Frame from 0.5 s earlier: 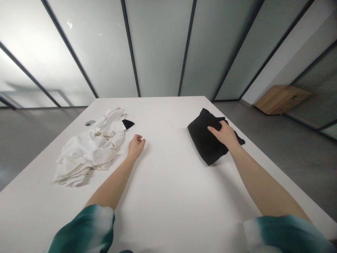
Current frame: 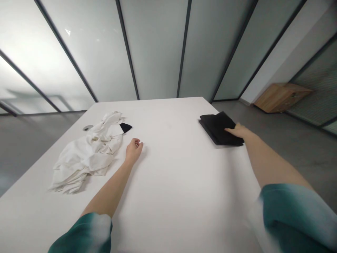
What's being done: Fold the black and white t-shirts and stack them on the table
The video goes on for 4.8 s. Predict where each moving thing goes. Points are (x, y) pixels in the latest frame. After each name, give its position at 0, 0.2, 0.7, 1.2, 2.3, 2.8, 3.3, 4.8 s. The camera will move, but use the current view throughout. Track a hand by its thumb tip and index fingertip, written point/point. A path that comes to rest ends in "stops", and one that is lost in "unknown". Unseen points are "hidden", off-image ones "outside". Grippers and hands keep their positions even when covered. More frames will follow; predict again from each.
left hand: (142, 143)/(140, 142) (142, 143)/(140, 142) (142, 144)/(141, 142) (145, 146)/(144, 143) (148, 149)/(147, 142) stops
right hand: (225, 126)/(233, 124) (223, 129)/(228, 125) (210, 132)/(216, 127) (188, 142)/(186, 136) (185, 147)/(183, 141) (185, 147)/(184, 141) (184, 147)/(183, 141) (184, 147)/(182, 138)

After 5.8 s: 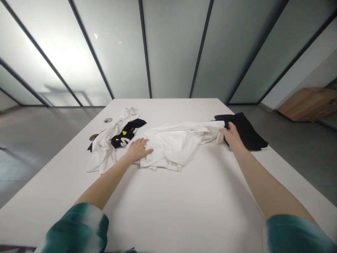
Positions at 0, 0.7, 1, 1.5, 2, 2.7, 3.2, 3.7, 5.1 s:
plain white t-shirt: (173, 144) (171, 153) (172, 152) (172, 149) (170, 142) (170, 138) (171, 133) (172, 135) (175, 142)
left hand: (150, 149)/(147, 140) (146, 143)/(144, 146) (155, 133)/(153, 134) (153, 123)/(152, 124) (159, 132)/(155, 125) (162, 144)/(156, 145) (167, 139)/(170, 139) (158, 133)/(162, 133) (135, 143)/(136, 141)

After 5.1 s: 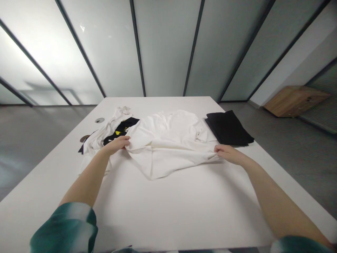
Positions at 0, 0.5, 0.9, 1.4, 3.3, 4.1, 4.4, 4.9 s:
plain white t-shirt: (170, 141) (171, 144) (172, 144) (169, 146) stops
left hand: (129, 143)/(130, 142) (152, 137)/(145, 135) (142, 138)/(135, 130) (163, 145)/(158, 135) (161, 142)/(158, 137) (160, 142)/(158, 136) (160, 142)/(158, 136) (160, 133)/(153, 128)
right hand: (216, 154)/(218, 156) (192, 141)/(193, 136) (203, 136)/(203, 136) (186, 142)/(184, 143) (221, 109)/(218, 107) (192, 127)/(192, 126) (192, 144)/(194, 147) (185, 136)/(183, 130)

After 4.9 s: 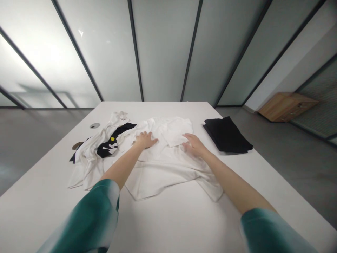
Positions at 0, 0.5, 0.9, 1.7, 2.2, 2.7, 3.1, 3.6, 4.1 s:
plain white t-shirt: (168, 155) (169, 153) (169, 150) (169, 135) (169, 133) (169, 144) (168, 148) (169, 150) (170, 151)
left hand: (158, 139)/(151, 134) (161, 133)/(153, 127) (153, 140)/(150, 137) (157, 137)/(151, 129) (154, 138)/(149, 131) (134, 160)/(138, 155) (118, 178)/(124, 175) (146, 150)/(143, 139) (151, 154)/(143, 142)
right hand: (183, 143)/(182, 136) (179, 137)/(180, 131) (189, 141)/(189, 139) (185, 137)/(188, 131) (187, 137)/(189, 133) (195, 160)/(196, 151) (200, 168)/(200, 158) (193, 149)/(196, 142) (195, 152)/(199, 145)

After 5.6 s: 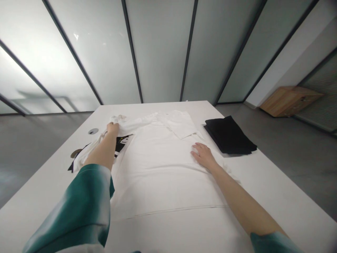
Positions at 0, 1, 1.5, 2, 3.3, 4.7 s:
plain white t-shirt: (165, 158) (173, 157) (173, 159) (171, 158) (168, 148) (169, 152)
left hand: (118, 124)/(117, 123) (159, 143)/(155, 135) (147, 134)/(145, 129) (141, 133)/(138, 130) (151, 140)/(145, 132) (121, 199)/(126, 182)
right hand: (193, 152)/(192, 147) (191, 152)/(193, 145) (198, 134)/(198, 133) (197, 133)/(200, 131) (185, 138)/(188, 132) (217, 197)/(215, 180)

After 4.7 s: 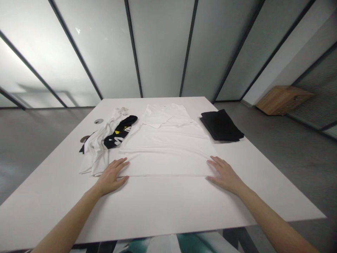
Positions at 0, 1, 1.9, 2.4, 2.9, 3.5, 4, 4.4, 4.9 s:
plain white t-shirt: (168, 139) (169, 142) (170, 141) (170, 157) (170, 134) (169, 135) (168, 131) (167, 128) (165, 133)
left hand: (127, 176)/(130, 164) (112, 173)/(115, 172) (127, 155)/(132, 152) (122, 160)/(122, 163) (135, 112)/(134, 112) (153, 140)/(147, 132) (154, 137)/(147, 129) (154, 134)/(146, 128) (161, 140)/(154, 137)
right hand: (208, 176)/(207, 164) (236, 168)/(232, 171) (214, 157)/(207, 155) (223, 160)/(220, 162) (204, 112)/(202, 111) (187, 137)/(190, 130) (182, 139)/(184, 132) (182, 132)/(185, 126) (166, 140)/(172, 135)

